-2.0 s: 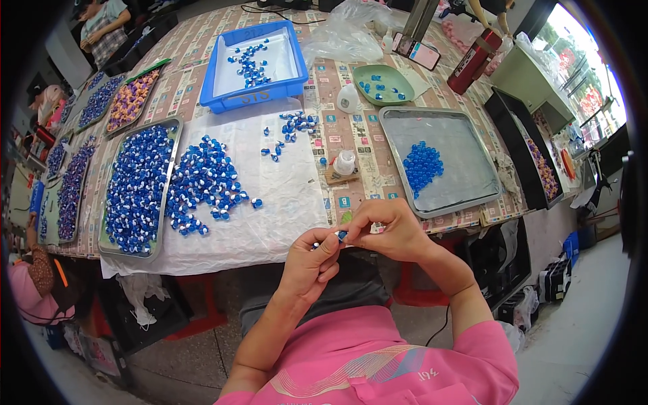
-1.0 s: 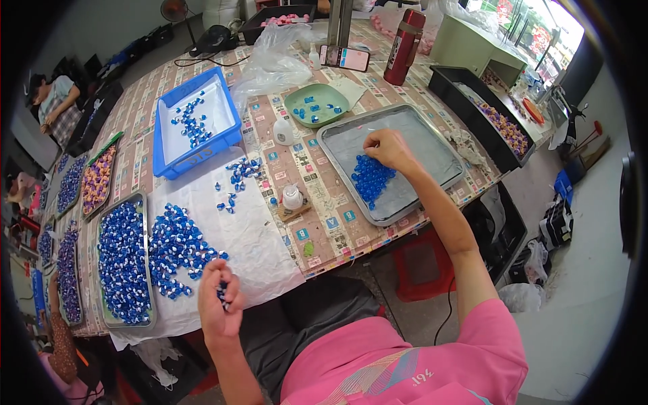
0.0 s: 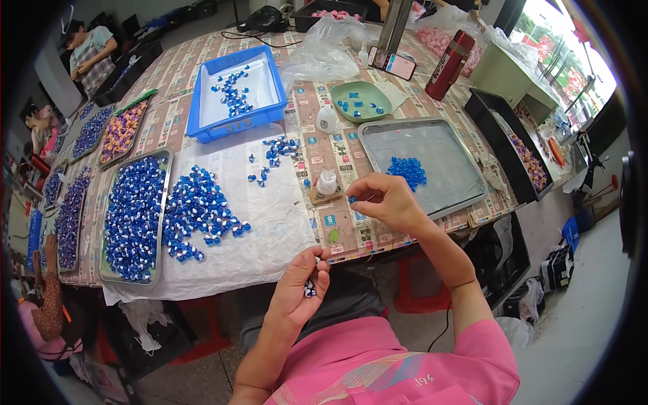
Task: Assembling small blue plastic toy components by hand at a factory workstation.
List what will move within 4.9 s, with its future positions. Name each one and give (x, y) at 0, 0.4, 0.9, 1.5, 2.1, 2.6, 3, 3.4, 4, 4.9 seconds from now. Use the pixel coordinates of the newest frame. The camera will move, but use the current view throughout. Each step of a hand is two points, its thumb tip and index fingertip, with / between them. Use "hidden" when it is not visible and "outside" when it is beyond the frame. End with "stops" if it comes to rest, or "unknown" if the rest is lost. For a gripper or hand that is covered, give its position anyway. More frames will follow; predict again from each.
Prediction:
handful of blue and white toy pieces: (309, 290) (298, 288) (290, 288) (278, 286) (294, 286) (297, 285) (256, 261) (224, 241) (295, 274) (326, 285)
blue and white toy piece: (317, 260) (316, 252) (314, 248) (311, 245) (320, 245) (324, 250) (285, 238) (268, 229) (242, 215) (242, 215)
translucent blue cap: (351, 199) (336, 203) (322, 181) (315, 212) (305, 251) hidden hidden hidden hidden hidden
left hand: (305, 258)/(315, 253) (304, 260)/(309, 244) (294, 256)/(298, 243) (281, 254)/(287, 243) (297, 252)/(303, 242) (303, 254)/(306, 245) (270, 243)/(273, 236) (237, 231)/(238, 225) (286, 247)/(302, 240) (321, 269)/(326, 260)
right hand: (356, 206)/(352, 195) (341, 209)/(335, 201) (328, 184)/(324, 176) (310, 180)/(306, 173) (317, 250)/(311, 243) (321, 255)/(318, 250) (330, 229)/(325, 220) (413, 181)/(411, 177) (406, 159)/(406, 157) (363, 216)/(357, 203)

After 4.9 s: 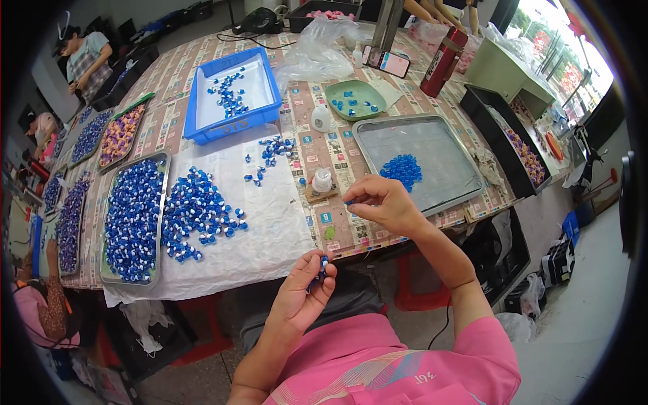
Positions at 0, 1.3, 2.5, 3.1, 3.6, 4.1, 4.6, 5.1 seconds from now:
handful of blue and white toy pieces: (318, 277) hidden hidden hidden (197, 244) (299, 267) stops
blue and white toy piece: (324, 260) (288, 248) (300, 253) (291, 246) hidden hidden hidden hidden
translucent blue cap: (347, 204) (299, 174) hidden hidden hidden hidden hidden hidden
translucent blue cap: hidden hidden hidden hidden hidden hidden (382, 163) (336, 194)
left hand: (313, 262)/(317, 253) (282, 254)/(287, 241) (293, 257)/(297, 244) (276, 246)/(280, 240) (190, 228)/(189, 214) (294, 247)/(300, 236) (294, 254)/(301, 245) (294, 252)/(303, 240)
right hand: (353, 209)/(348, 197) (308, 177)/(303, 170) (312, 255)/(307, 248) (305, 251)/(298, 242) (395, 177)/(393, 170) (403, 161)/(399, 157) (387, 169)/(386, 159) (342, 201)/(337, 191)

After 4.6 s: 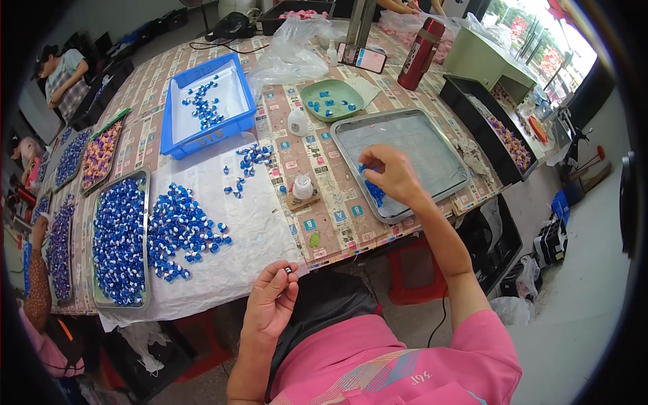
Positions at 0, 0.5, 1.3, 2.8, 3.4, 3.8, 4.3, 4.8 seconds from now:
handful of blue and white toy pieces: (282, 287) (280, 289) (274, 283) hidden hidden hidden (198, 263) (215, 274)
blue and white toy piece: (288, 269) (285, 268) (279, 261) (267, 257) (278, 263) (275, 264) hidden hidden
translucent blue cap: (362, 167) (315, 206) (296, 215) (267, 225) hidden hidden hidden hidden
left hand: (277, 272)/(284, 261) (276, 271)/(285, 257) (266, 262)/(277, 251) (258, 261)/(267, 249) (271, 263)/(277, 256) (267, 260)/(274, 259) (187, 247)/(190, 237) (209, 259)/(205, 247)
right hand: (368, 173)/(366, 163) (321, 214)/(316, 203) (302, 223)/(295, 210) (279, 228)/(269, 219) (289, 264)/(277, 255) (286, 263)/(274, 255) (367, 165)/(363, 156) (361, 172)/(356, 163)

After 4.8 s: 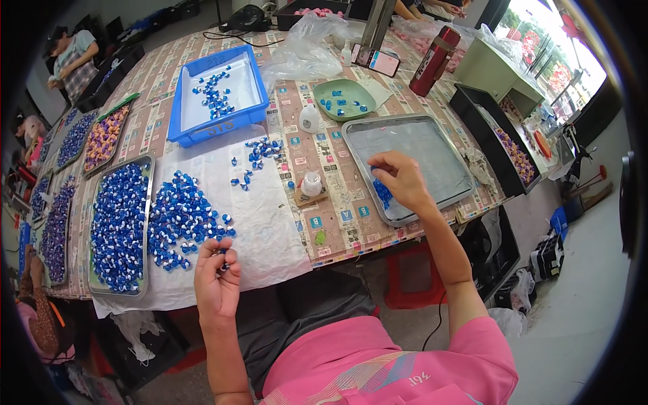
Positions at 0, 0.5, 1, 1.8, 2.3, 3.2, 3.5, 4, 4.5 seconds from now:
blue and white toy piece: (221, 251) (298, 259) (293, 253) (284, 256) (298, 254) (300, 260) hidden hidden hidden
translucent blue cap: hidden (341, 204) (312, 188) (290, 195) hidden hidden hidden hidden hidden
left hand: (217, 252)/(214, 239) (284, 255)/(297, 247) (284, 255)/(292, 239) (272, 258)/(281, 245) (289, 255)/(298, 242) (287, 254)/(294, 248) (195, 239)/(201, 228) (207, 246)/(204, 229) (280, 254)/(291, 247)
right hand: (377, 174)/(373, 165) (345, 211)/(340, 201) (320, 191)/(314, 183) (302, 198)/(296, 190) (311, 254)/(304, 248) (314, 261)/(304, 251) (389, 175)/(385, 168) (382, 177)/(378, 167) (353, 203)/(347, 193)

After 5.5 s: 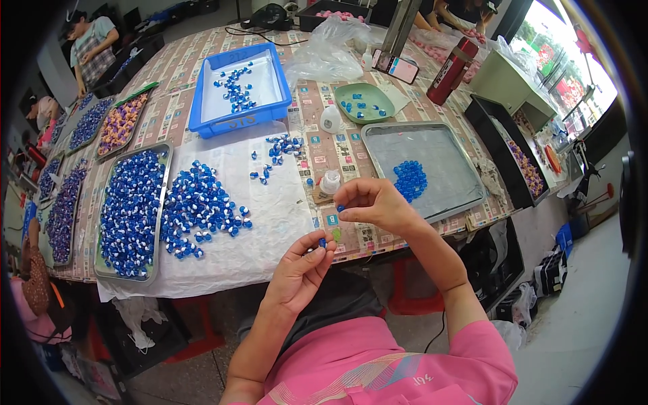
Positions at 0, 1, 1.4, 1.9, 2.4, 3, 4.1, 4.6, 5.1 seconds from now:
blue and white toy piece: (322, 243) (314, 243) (310, 238) (323, 240) (318, 240) hidden hidden hidden hidden
translucent blue cap: (340, 208) (327, 175) (322, 186) hidden hidden hidden hidden hidden hidden
blue and white toy piece: hidden hidden hidden hidden hidden hidden (332, 269) (363, 268) (348, 263)
translucent blue cap: hidden hidden hidden hidden hidden hidden hidden (408, 212) (369, 223)
left hand: (320, 250)/(321, 233) (307, 246)/(312, 234) (304, 244)/(307, 227) (315, 242)/(321, 228) (309, 243)/(319, 234) (186, 219)/(185, 207) (320, 262)/(331, 255) (353, 264)/(362, 260) (336, 260)/(346, 256)
right hand: (343, 216)/(338, 202) (333, 177)/(329, 169) (331, 190)/(326, 182) (336, 241)/(330, 232) (332, 245)/(328, 241) (387, 203)/(383, 197) (455, 193)/(455, 186) (411, 218)/(408, 206) (373, 231)/(367, 217)

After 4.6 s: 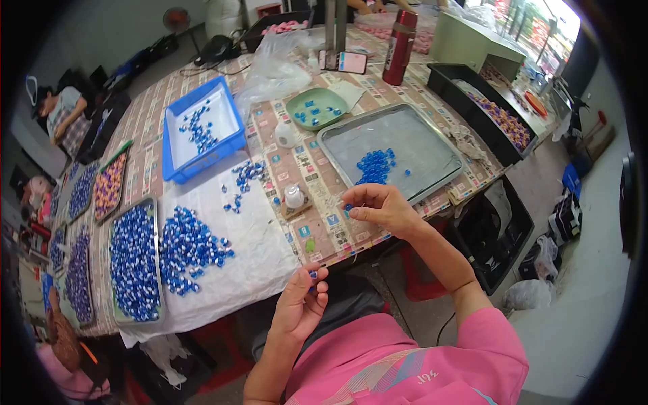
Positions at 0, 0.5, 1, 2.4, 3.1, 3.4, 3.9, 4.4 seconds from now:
blue and white toy piece: (313, 274) (299, 272) (293, 269) (297, 266) (287, 271) (279, 271) (267, 264) (273, 261)
translucent blue cap: (347, 208) (310, 228) (312, 233) (309, 239) (281, 195) (264, 195) (260, 210) hidden
left hand: (300, 273)/(312, 267) (285, 272)/(297, 265) (282, 270)/(291, 264) (289, 270)/(292, 259) (280, 275)/(283, 264) (271, 275)/(274, 264) (260, 268)/(263, 257) (268, 264)/(274, 252)
right hand: (352, 213)/(346, 202) (316, 236)/(308, 223) (315, 238)/(307, 226) (316, 244)/(307, 236) (287, 197)/(281, 191) (270, 195)/(261, 187) (270, 212)/(258, 205) (283, 260)/(272, 251)

